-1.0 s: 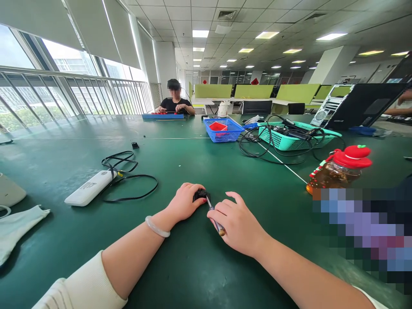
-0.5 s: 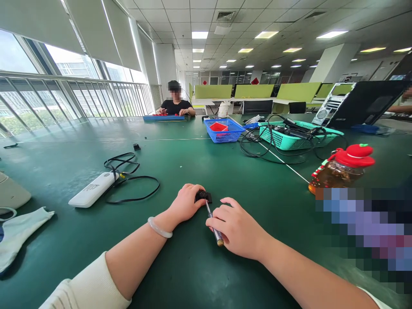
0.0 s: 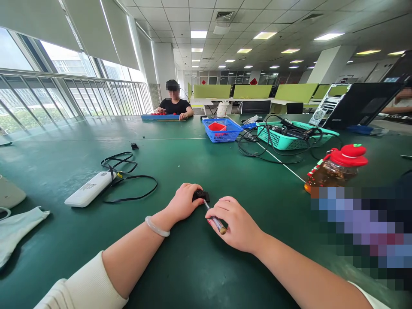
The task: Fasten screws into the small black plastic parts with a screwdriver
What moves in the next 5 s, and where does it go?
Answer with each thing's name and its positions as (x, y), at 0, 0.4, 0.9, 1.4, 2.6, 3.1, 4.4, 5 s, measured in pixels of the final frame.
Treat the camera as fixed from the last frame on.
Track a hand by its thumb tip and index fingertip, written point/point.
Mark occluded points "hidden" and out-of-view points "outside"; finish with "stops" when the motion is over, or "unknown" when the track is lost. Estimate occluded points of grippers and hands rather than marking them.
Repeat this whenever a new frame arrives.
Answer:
clear-handled screwdriver: (214, 218) (215, 218) (213, 219) (212, 218) (212, 221) (198, 247) (209, 229) (209, 231)
left hand: (200, 199)/(203, 194) (201, 201)/(201, 185) unknown
right hand: (211, 219)/(207, 220) (211, 219)/(207, 220) (210, 219)/(206, 222) (210, 219)/(206, 222) (210, 219)/(205, 222) (203, 258)/(192, 258) (205, 228)/(205, 233) (204, 227)/(205, 232)

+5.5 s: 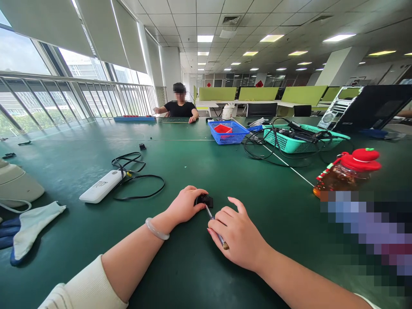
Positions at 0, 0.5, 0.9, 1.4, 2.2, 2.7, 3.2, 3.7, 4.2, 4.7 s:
clear-handled screwdriver: (217, 229) (215, 233) (216, 230) (218, 224) (230, 206) (237, 204) (228, 211) (227, 215) (227, 216) (223, 226)
small black insert with metal contacts: hidden hidden hidden hidden (210, 194) (218, 195) stops
right hand: (213, 225)/(214, 232) (213, 234)/(213, 236) (213, 229)/(211, 233) (215, 221)/(212, 226) (223, 203)/(222, 209) (230, 196)/(232, 208) (220, 206)/(222, 214) (220, 210)/(221, 220) (219, 211)/(221, 221) (213, 224)/(216, 231)

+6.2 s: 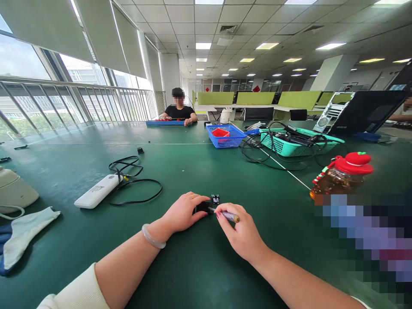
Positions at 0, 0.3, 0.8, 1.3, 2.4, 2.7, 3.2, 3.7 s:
clear-handled screwdriver: (225, 215) (234, 205) (234, 198) (231, 202) (235, 205) stops
black plastic housing: (204, 207) (203, 206) (204, 207) (201, 207) (193, 223) (133, 228) (93, 228) (90, 230)
left hand: (207, 213)/(210, 200) (201, 200)/(207, 191) (195, 200)/(198, 197) (205, 212)/(208, 205) (195, 226)/(200, 221) (140, 227)/(143, 225) (102, 226)/(104, 218) (101, 229)/(103, 221)
right hand: (220, 212)/(216, 216) (230, 204)/(225, 206) (234, 193)/(228, 199) (230, 196)/(224, 204) (238, 197)/(229, 207) (236, 198)/(228, 208) stops

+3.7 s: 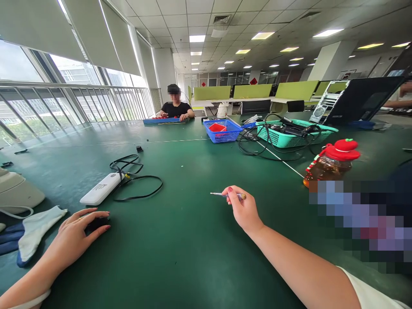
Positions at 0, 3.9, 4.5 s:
left hand: (107, 223)/(108, 215) (87, 222)/(86, 215) (93, 223)/(103, 208)

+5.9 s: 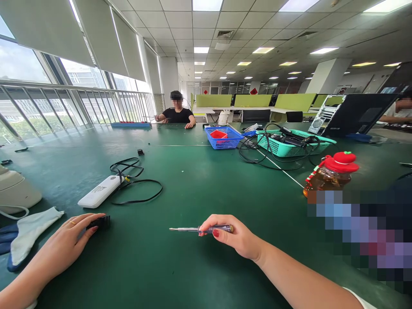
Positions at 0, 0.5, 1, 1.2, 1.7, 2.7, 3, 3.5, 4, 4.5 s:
clear-handled screwdriver: (202, 229) (204, 228) (232, 216) (223, 223) (216, 233) (214, 244) (215, 241) (239, 205) (229, 210) (229, 212)
black plastic housing: (100, 223) (134, 222) (207, 211) stops
left hand: (95, 223)/(104, 215) (134, 229)/(139, 214) (209, 214)/(214, 207) (205, 215)/(212, 206) stops
right hand: (212, 231)/(199, 233) (213, 227)/(202, 231) (227, 208)/(227, 224) (217, 220)/(217, 228) (208, 232)/(209, 235) (207, 247)/(208, 248) (209, 241)/(209, 244) (238, 184)/(243, 203) (226, 191)/(230, 210) (224, 193)/(229, 211)

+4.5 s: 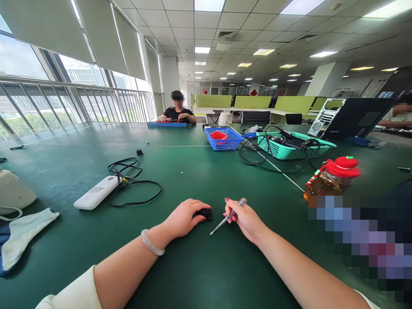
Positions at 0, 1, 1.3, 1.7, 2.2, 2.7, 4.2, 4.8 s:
clear-handled screwdriver: (229, 216) (231, 209) (225, 226) (220, 236) (218, 239) (217, 240) stops
right hand: (224, 197)/(229, 215) (229, 199)/(229, 210) (216, 222)/(215, 229) (211, 231)/(212, 238) (210, 235)/(211, 240) (209, 237)/(210, 241) stops

